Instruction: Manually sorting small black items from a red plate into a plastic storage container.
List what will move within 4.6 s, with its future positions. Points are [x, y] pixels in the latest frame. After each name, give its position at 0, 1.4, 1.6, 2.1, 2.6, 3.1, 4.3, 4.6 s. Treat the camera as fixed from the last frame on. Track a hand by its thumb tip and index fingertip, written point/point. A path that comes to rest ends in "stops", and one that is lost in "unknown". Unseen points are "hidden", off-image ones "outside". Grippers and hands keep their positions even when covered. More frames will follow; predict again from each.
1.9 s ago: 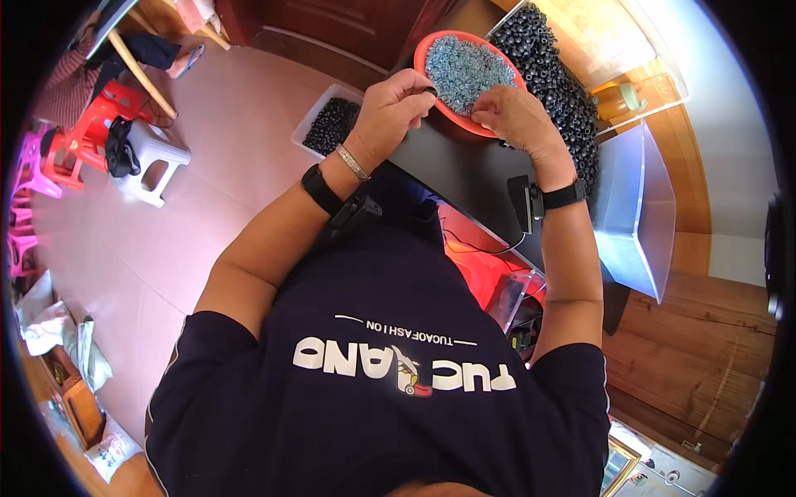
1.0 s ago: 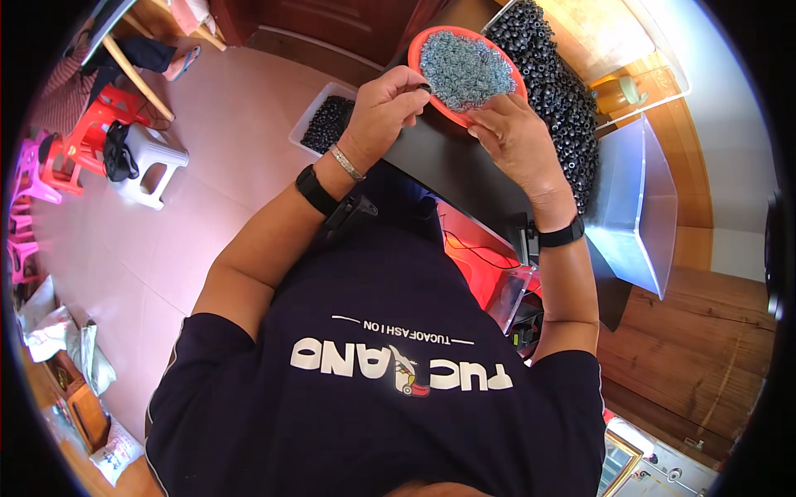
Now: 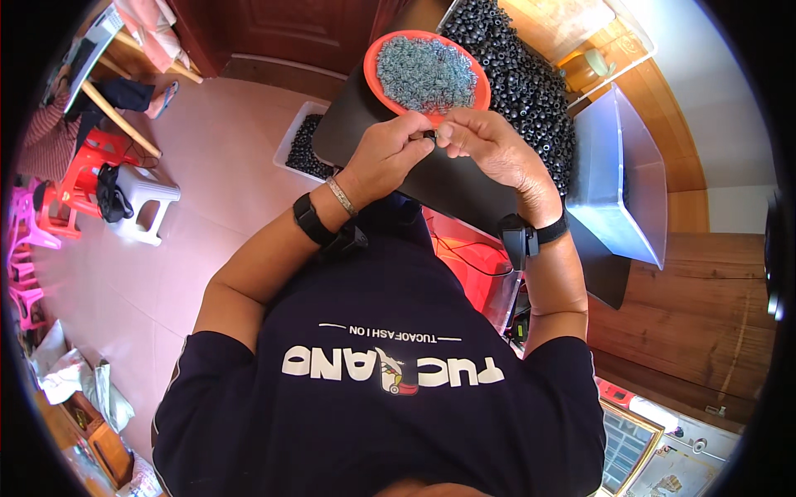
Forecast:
small black plastic insert: hidden hidden hidden hidden [503, 101] [482, 122] [458, 128] [458, 136]
right hand: [444, 126]/[442, 143] [436, 132]/[446, 145] [509, 88]/[506, 88] [500, 95]/[503, 92] [512, 101]/[505, 93] [497, 124]/[484, 113] [466, 126]/[452, 122] [467, 129]/[458, 130]

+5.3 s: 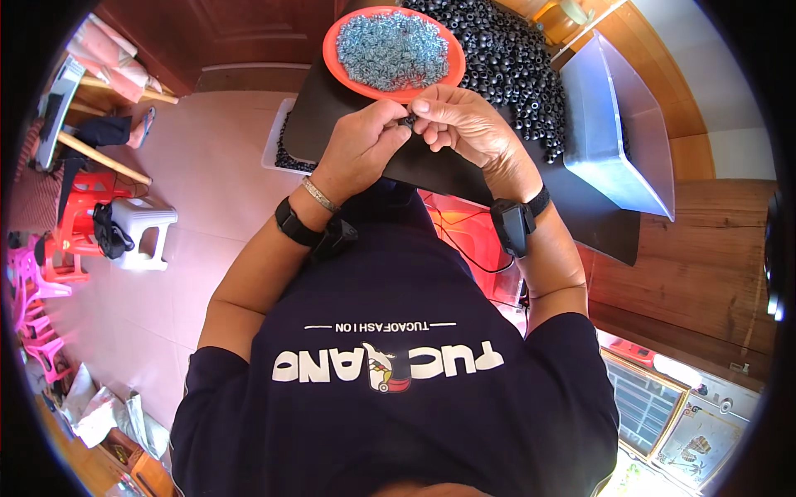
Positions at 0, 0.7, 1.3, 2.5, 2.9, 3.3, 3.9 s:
right hand: [418, 102]/[415, 111] [420, 106]/[411, 110] [407, 109]/[405, 115] [414, 108]/[399, 104] [421, 112]/[402, 109] [414, 121]/[405, 113] [403, 113]/[395, 134]

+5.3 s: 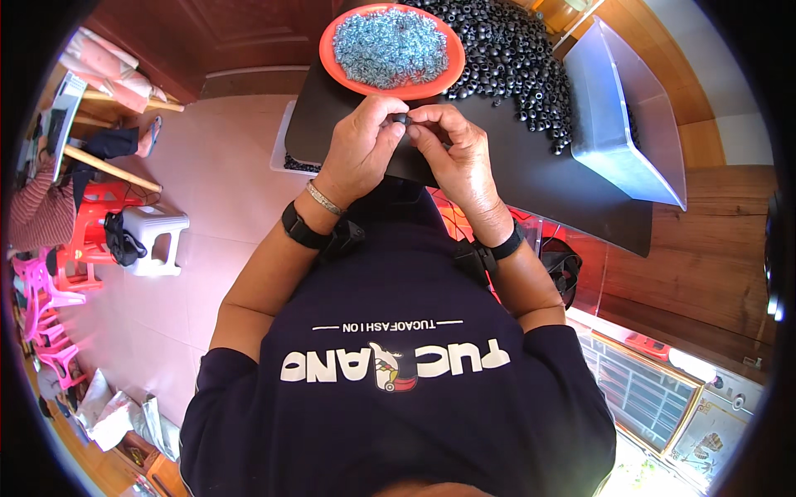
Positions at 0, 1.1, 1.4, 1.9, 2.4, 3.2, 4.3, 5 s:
black plastic bead: [400, 118] [396, 108] [396, 109] [396, 114] [407, 110] [659, 81] hidden hidden
right hand: [412, 131]/[413, 118] [400, 120]/[402, 103] [398, 123]/[398, 99] [398, 131]/[397, 107] [399, 125]/[406, 103] [640, 80]/[669, 72] [491, 86]/[490, 77] [482, 80]/[480, 67]

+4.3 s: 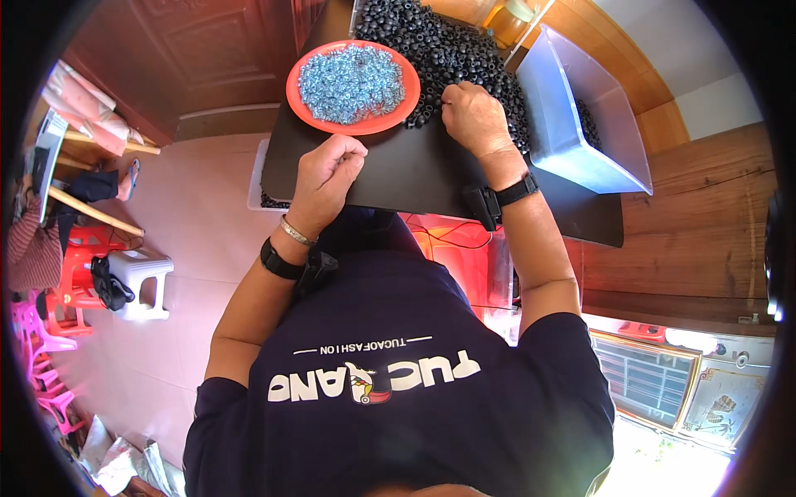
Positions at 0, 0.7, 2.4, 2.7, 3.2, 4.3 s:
black plastic bead: hidden [435, 95] [336, 135] [338, 140] [342, 143] [346, 141]
left hand: [358, 159]/[360, 155] [359, 157]/[363, 156] [330, 137]/[341, 136] [331, 143]/[344, 140] [335, 145]/[348, 142] [340, 145]/[352, 140]
right hand: [449, 109]/[447, 100] [439, 105]/[436, 93] [385, 102]/[387, 94] [380, 104]/[379, 101] [377, 108]/[377, 108] [348, 129]/[348, 132]

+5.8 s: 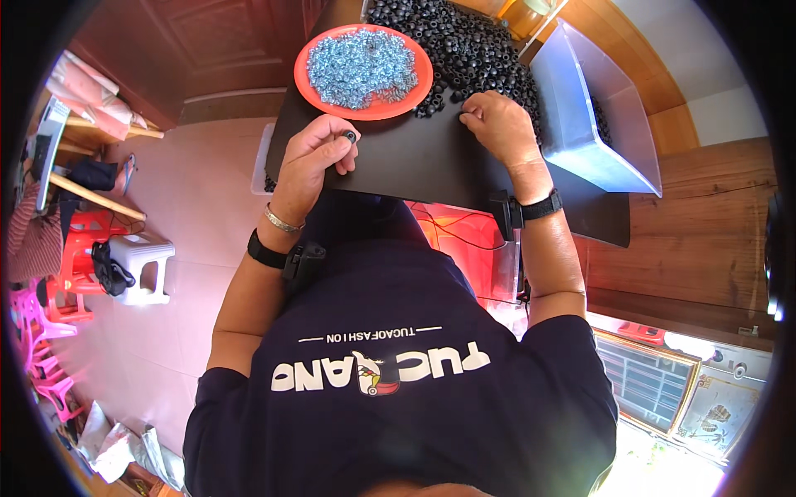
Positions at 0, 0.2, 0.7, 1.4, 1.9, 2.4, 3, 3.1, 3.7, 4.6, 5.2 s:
black plastic bead: [350, 137] [350, 136] [350, 136] [350, 143] [348, 142] [355, 146] [365, 152] stops
small black plastic insert: [463, 113] [464, 117] [388, 131] [363, 146] [372, 139] [371, 141] [377, 151] [375, 151] [372, 151] hidden hidden
left hand: [345, 139]/[355, 139] [345, 138]/[356, 138] [347, 138]/[357, 138] [344, 143]/[356, 143] [344, 142]/[354, 142] [353, 150]/[359, 147] [362, 159]/[363, 150] [363, 158]/[363, 148] [364, 161]/[364, 147] [372, 167]/[372, 152] [368, 164]/[366, 150]
right hand: [467, 116]/[470, 107] [466, 117]/[465, 108] [395, 136]/[387, 119] [367, 152]/[358, 137] [379, 144]/[373, 130] [376, 151]/[374, 137] [389, 147]/[382, 140] [389, 148]/[380, 143] [383, 146]/[377, 145] [380, 152]/[362, 143] [385, 145]/[362, 138]

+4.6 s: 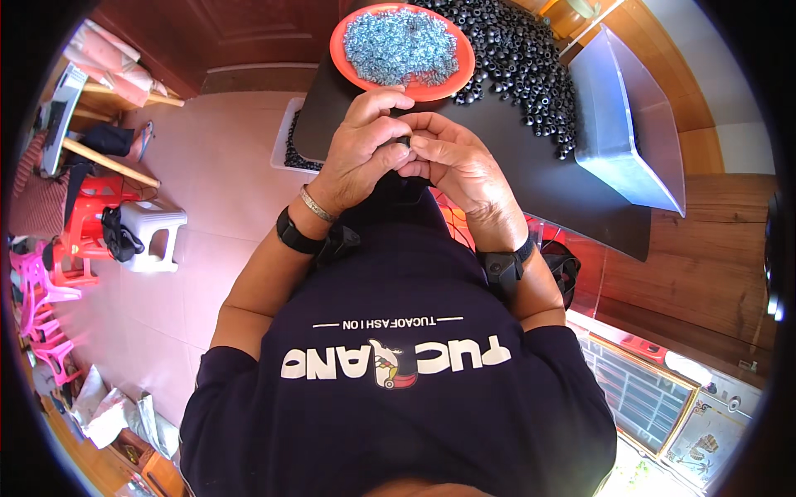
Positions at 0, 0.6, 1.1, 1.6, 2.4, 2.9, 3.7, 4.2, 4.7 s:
black plastic bead: [403, 140] [404, 137] [459, 99] hidden hidden hidden hidden hidden hidden
black plastic bead: hidden hidden hidden hidden [442, 116] [424, 123] [419, 126] [420, 127] [420, 134]
left hand: [406, 150]/[408, 134] [402, 146]/[401, 132] [407, 149]/[407, 128] [408, 151]/[409, 134] [413, 134]/[418, 128] [416, 126]/[420, 123] [414, 129]/[415, 123] [409, 129]/[415, 127] [412, 130]/[418, 134]
right hand: [417, 134]/[397, 124] [424, 128]/[398, 118] [481, 98]/[467, 89] [588, 77]/[589, 69] [449, 126]/[444, 106] [422, 136]/[425, 118] [422, 139]/[422, 114] [421, 142]/[424, 119] [415, 146]/[421, 125]

